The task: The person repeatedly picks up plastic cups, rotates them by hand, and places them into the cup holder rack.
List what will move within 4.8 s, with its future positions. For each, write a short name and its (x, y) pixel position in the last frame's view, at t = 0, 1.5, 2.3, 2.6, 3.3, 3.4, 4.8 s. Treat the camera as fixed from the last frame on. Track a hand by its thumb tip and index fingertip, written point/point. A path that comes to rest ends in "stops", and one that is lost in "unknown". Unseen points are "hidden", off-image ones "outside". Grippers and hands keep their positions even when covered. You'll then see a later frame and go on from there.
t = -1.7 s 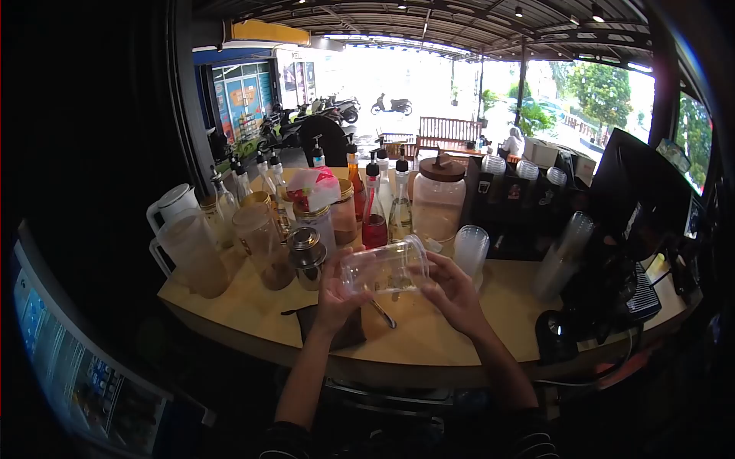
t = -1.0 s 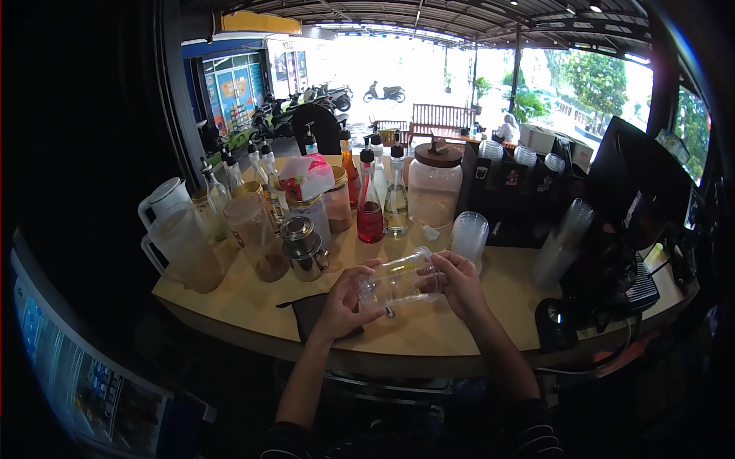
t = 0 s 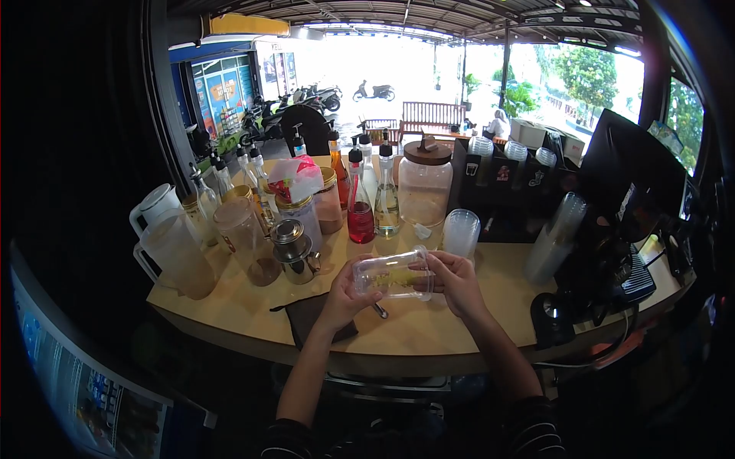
clear plastic cup: (393, 277) (521, 125) (480, 139) stops
left hand: (382, 293)/(372, 258) (490, 172)/(480, 139) (476, 180)/(475, 153) (479, 174)/(477, 148) (455, 291)/(438, 235) (456, 286)/(437, 236) (457, 287)/(431, 238)
right hand: (430, 254)/(416, 255) (517, 133)/(529, 103) (472, 152)/(477, 131) (472, 152)/(477, 134) (450, 280)/(465, 227) (445, 279)/(467, 228) (440, 279)/(462, 238)

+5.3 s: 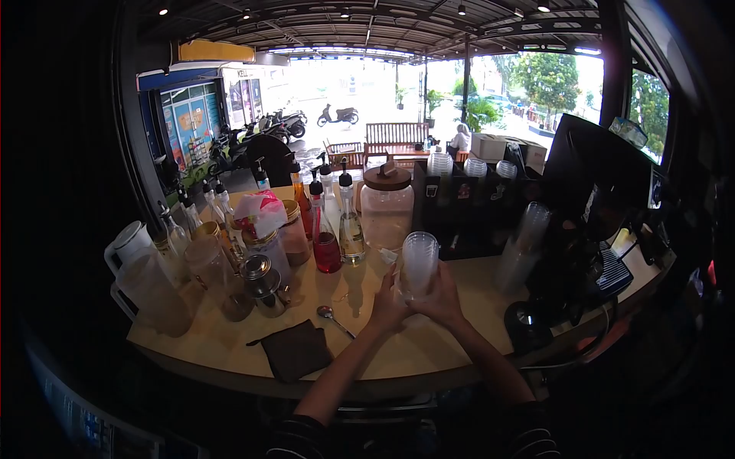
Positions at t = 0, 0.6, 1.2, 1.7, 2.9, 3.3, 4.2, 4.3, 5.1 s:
clear plastic cup: (418, 262) (379, 246) (357, 285) (362, 294) (469, 197) (490, 139) (474, 163) stops
left hand: (424, 307)/(395, 263) (376, 290)/(351, 253) (359, 321)/(335, 282) (359, 320)/(341, 280) (475, 229)/(455, 179) (452, 200)/(441, 173) (446, 209)/(443, 174) (448, 210)/(442, 175) (413, 316)/(394, 261)
right hand: (410, 299)/(429, 259) (404, 275)/(407, 226) (390, 294)/(381, 282) (400, 293)/(385, 289) (466, 211)/(480, 168) (481, 135)/(489, 111) (468, 175)/(470, 155) (467, 175)/(470, 155) (419, 311)/(424, 258)

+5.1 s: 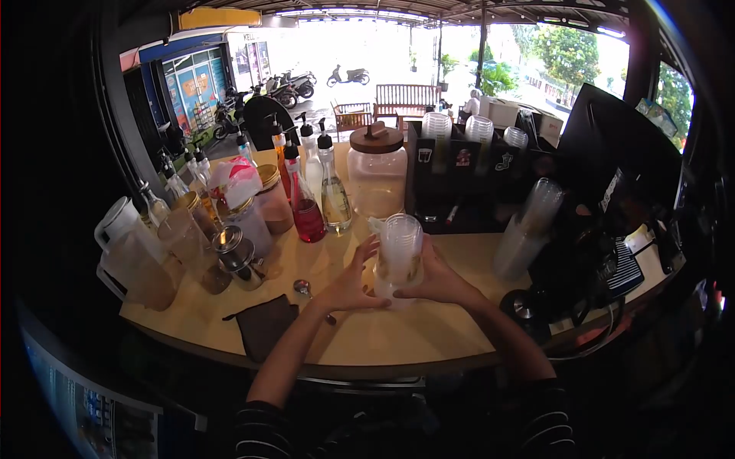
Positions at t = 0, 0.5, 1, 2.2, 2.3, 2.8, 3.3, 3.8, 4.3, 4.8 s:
clear plastic cup: (400, 247) (401, 246) (399, 225) (310, 278) (310, 276) (317, 282) (317, 283) (322, 284) (325, 267) (423, 193)
left hand: (390, 301)/(373, 235) (406, 301)/(389, 255) (404, 300)/(388, 254) (296, 279)/(296, 263) (292, 272)/(301, 265) (311, 284)/(310, 269) (315, 292)/(301, 254) (319, 293)/(307, 256) (330, 270)/(312, 236) (433, 220)/(407, 175)
right hand: (395, 298)/(407, 235) (390, 291)/(408, 245) (389, 268)/(412, 217) (350, 277)/(346, 271) (349, 281)/(347, 275) (356, 273)/(353, 274) (363, 265)/(358, 266) (368, 267)/(363, 267) (378, 261)/(374, 256) (442, 239)/(475, 182)

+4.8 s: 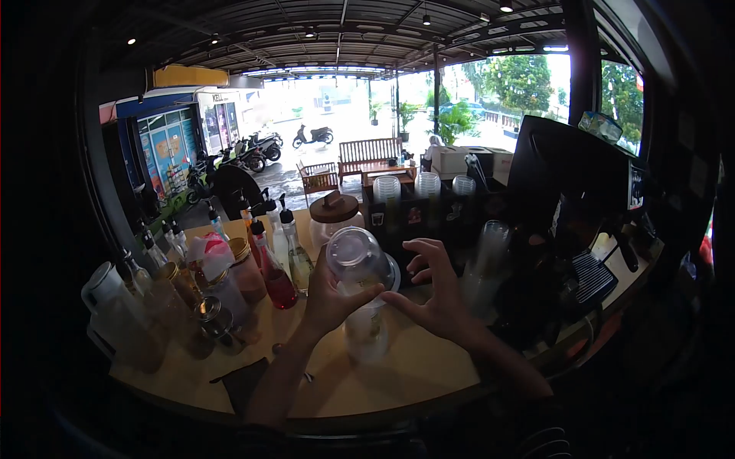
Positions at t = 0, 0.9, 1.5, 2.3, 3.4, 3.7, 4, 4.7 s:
clear plastic cup: (361, 264) (463, 170) (458, 176) (460, 179) stops
clear plastic cup: (366, 327) (366, 327) (366, 327) (366, 327) (367, 304) (351, 293) (298, 312) (263, 331)
left hand: (378, 282)/(354, 246) (430, 238)/(414, 195) (429, 240)/(418, 194) (434, 213)/(423, 183) (375, 353)/(352, 308) (371, 356)/(351, 306) (302, 332)/(269, 271) (260, 335)/(247, 314)
right hand: (387, 298)/(409, 246) (461, 157)/(465, 145) (460, 184)/(458, 167) (449, 187)/(450, 171) (359, 344)/(374, 297) (353, 328)/(369, 274) (334, 338)/(321, 283) (296, 331)/(288, 323)

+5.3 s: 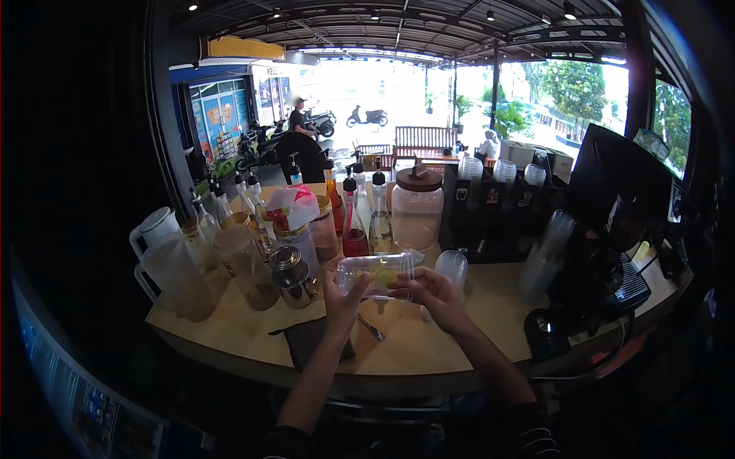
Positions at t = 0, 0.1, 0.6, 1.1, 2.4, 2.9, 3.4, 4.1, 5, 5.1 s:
clear plastic cup: (376, 277) (372, 274) (411, 252) (504, 215) (472, 163) stops
left hand: (367, 274)/(350, 259) (368, 274)/(360, 262) (430, 268)/(396, 231) (507, 245)/(487, 195) (468, 217)/(462, 178) (473, 204)/(462, 172) (449, 232)/(446, 201) (449, 321)/(435, 277) (448, 313)/(443, 279) (448, 312)/(444, 280)
right hand: (410, 283)/(399, 278) (405, 293)/(395, 283) (445, 286)/(460, 251) (501, 234)/(508, 189) (463, 173)/(463, 152) (462, 174)/(468, 148) (460, 213)/(464, 186) (440, 315)/(452, 269) (443, 310)/(459, 270) (444, 309)/(461, 270)

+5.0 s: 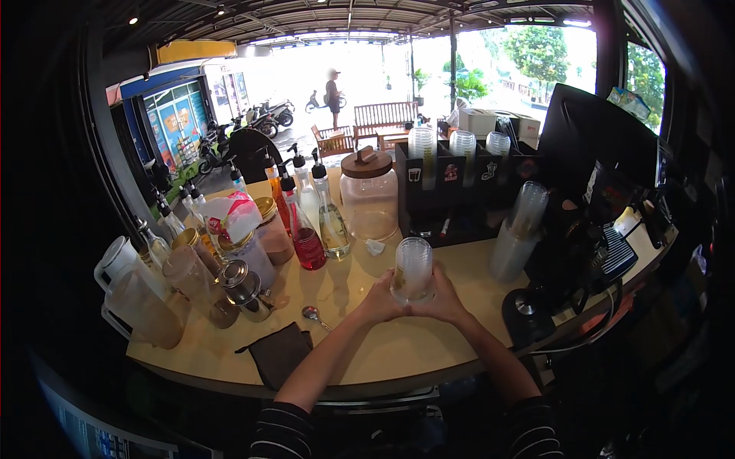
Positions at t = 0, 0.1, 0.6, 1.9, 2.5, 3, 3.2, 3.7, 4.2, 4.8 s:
clear plastic cup: (412, 269) (413, 267) (411, 238) (320, 300) (339, 282) (418, 231) (466, 174) (467, 129) (460, 138) (466, 139)
left hand: (413, 310)/(404, 272) (414, 309)/(405, 272) (411, 304)/(393, 253) (310, 308)/(301, 280) (335, 286)/(316, 263) (438, 249)/(403, 202) (480, 202)/(446, 146) (464, 192)/(451, 154) (467, 195)/(454, 152) (476, 184)/(465, 147)
right hand: (406, 309)/(419, 261) (407, 308)/(421, 261) (412, 277)/(431, 224) (349, 269)/(341, 276) (382, 260)/(366, 265) (432, 260)/(442, 198) (465, 193)/(467, 142) (459, 124)/(458, 100) (455, 148)/(451, 126) (455, 148)/(458, 127)

